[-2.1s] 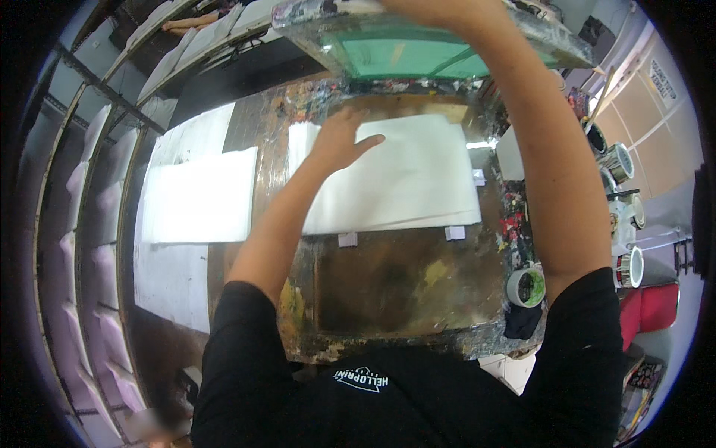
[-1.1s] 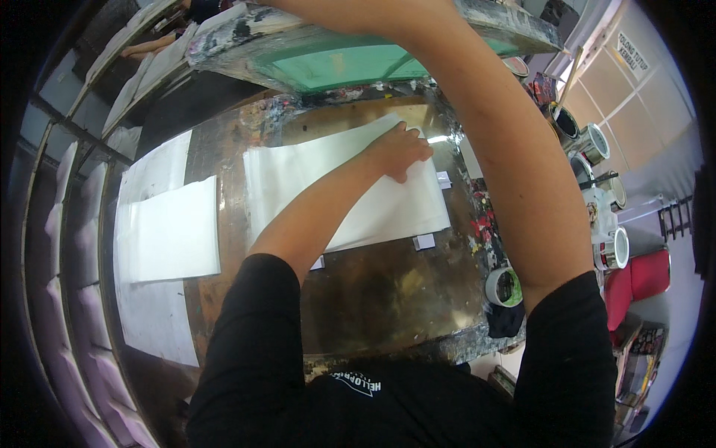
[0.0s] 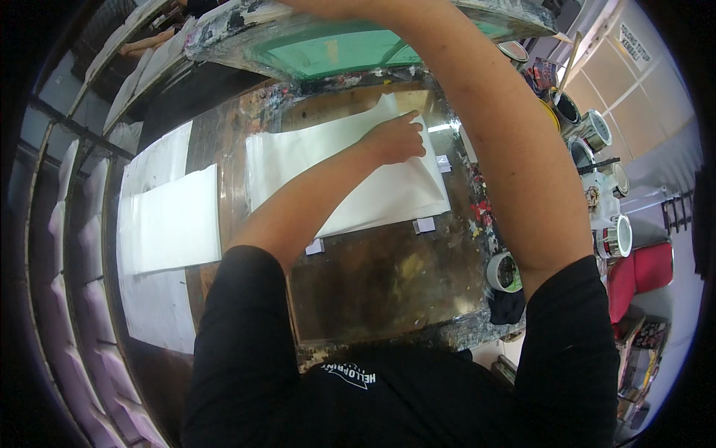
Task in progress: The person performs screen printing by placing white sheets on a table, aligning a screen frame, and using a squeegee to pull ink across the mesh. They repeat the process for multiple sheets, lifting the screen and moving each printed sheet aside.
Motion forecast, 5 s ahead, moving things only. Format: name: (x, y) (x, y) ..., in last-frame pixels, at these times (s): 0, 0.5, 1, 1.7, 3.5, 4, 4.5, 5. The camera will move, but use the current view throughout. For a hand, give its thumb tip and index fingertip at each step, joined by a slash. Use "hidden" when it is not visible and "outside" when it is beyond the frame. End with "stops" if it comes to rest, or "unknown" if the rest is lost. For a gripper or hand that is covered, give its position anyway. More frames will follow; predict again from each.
screen printing frame with green mesh: (352, 43) (351, 43) (354, 42) (357, 46) (366, 65) (362, 60) (356, 64) (358, 47)
left hand: (409, 150)/(410, 154) (428, 150)/(440, 146) (395, 135)/(383, 112) (434, 194)/(438, 157) (353, 127)/(328, 110) (341, 138)/(317, 107) (412, 218)/(411, 192) (415, 217)/(417, 189)

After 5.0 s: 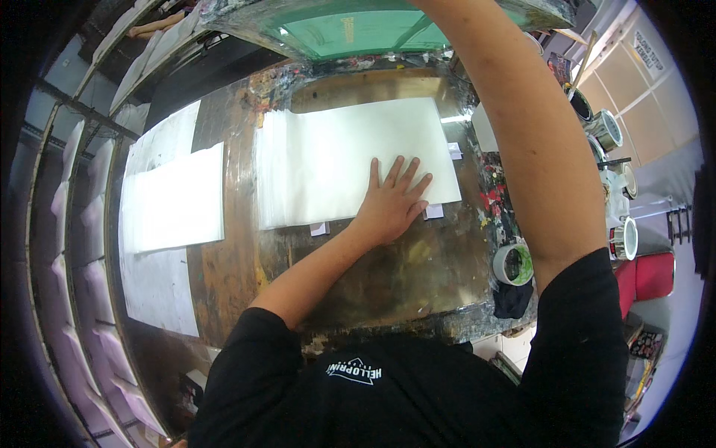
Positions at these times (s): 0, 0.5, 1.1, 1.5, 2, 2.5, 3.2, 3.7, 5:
screen printing frame with green mesh: (375, 25) (372, 28) (394, 144) (379, 141) (351, 79) (356, 81) (359, 62) (390, 91) (381, 144)
wooden squeegee: hidden hidden (354, 145) (374, 194) (364, 33) (372, 36) (340, 32) (322, 31) (362, 68)
left hand: (423, 203)/(427, 175) (427, 200)/(423, 163) (340, 201)/(310, 159) (356, 239)/(307, 198) (316, 223)/(309, 193) (316, 217)/(312, 185) (327, 109)/(319, 99) (293, 155)/(263, 119) (360, 252)/(311, 208)
right hand: outside outside (342, 158)/(374, 121) (397, 206)/(387, 190) (368, 56)/(366, 21) (357, 47)/(358, 23) (343, 14)/outside (358, 55)/(341, 22) (370, 75)/(362, 63)

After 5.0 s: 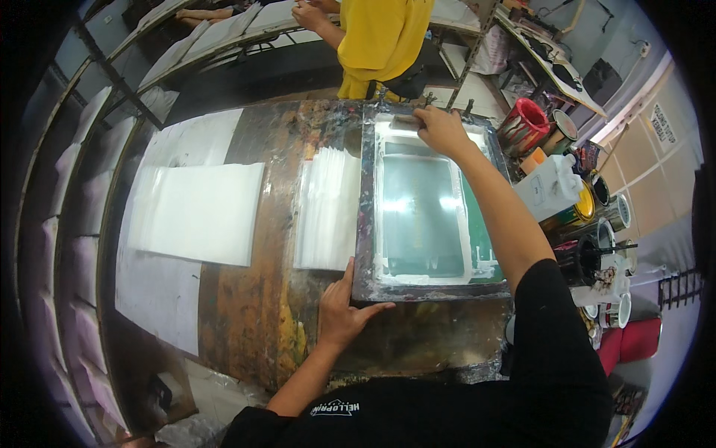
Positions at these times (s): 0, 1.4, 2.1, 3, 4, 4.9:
screen printing frame with green mesh: (431, 207) (498, 125) (485, 142) (460, 207) (436, 209) (489, 135)
wooden squeegee: (416, 122) hidden (466, 73) (427, 227) (412, 143) (468, 70)
translucent white sheet: hidden (412, 221) (328, 211) (268, 228) (268, 228) hidden
left hand: (391, 305)/(351, 256) (400, 288)/(353, 249) (266, 215)/(241, 190) (412, 279)/(373, 216) (391, 303)/(347, 256) (403, 293)/(357, 253)
right hand: (423, 131)/(416, 117) (447, 17)/(475, 70) (438, 69)/(470, 96) (439, 241)/(440, 214) (409, 153)/(411, 145) (446, 66)/(482, 96)

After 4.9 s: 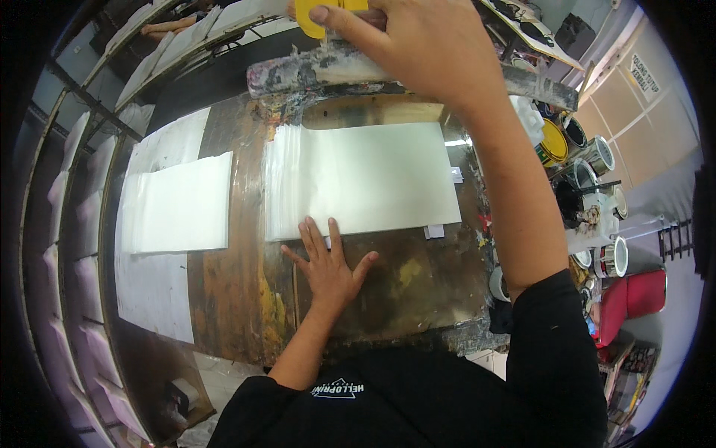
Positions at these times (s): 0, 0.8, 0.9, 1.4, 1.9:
screen printing frame with green mesh: (403, 74) (408, 80) (405, 75) (405, 84) (396, 166)
wooden squeegee: (367, 20) (356, 26) (349, 25) (353, 34) (391, 234)
translucent white sheet: (361, 181) (254, 185) (237, 190) stops
left hand: (375, 255)/(326, 222) (238, 190)/(216, 174) (356, 218)/(356, 189) (377, 192)/(347, 158) (363, 263)/(316, 222)
right hand: (334, 21)/(397, 42) (326, 24)/(396, 43) (322, 14)/(396, 35) (323, 30)/(382, 34) (394, 246)/(390, 229)

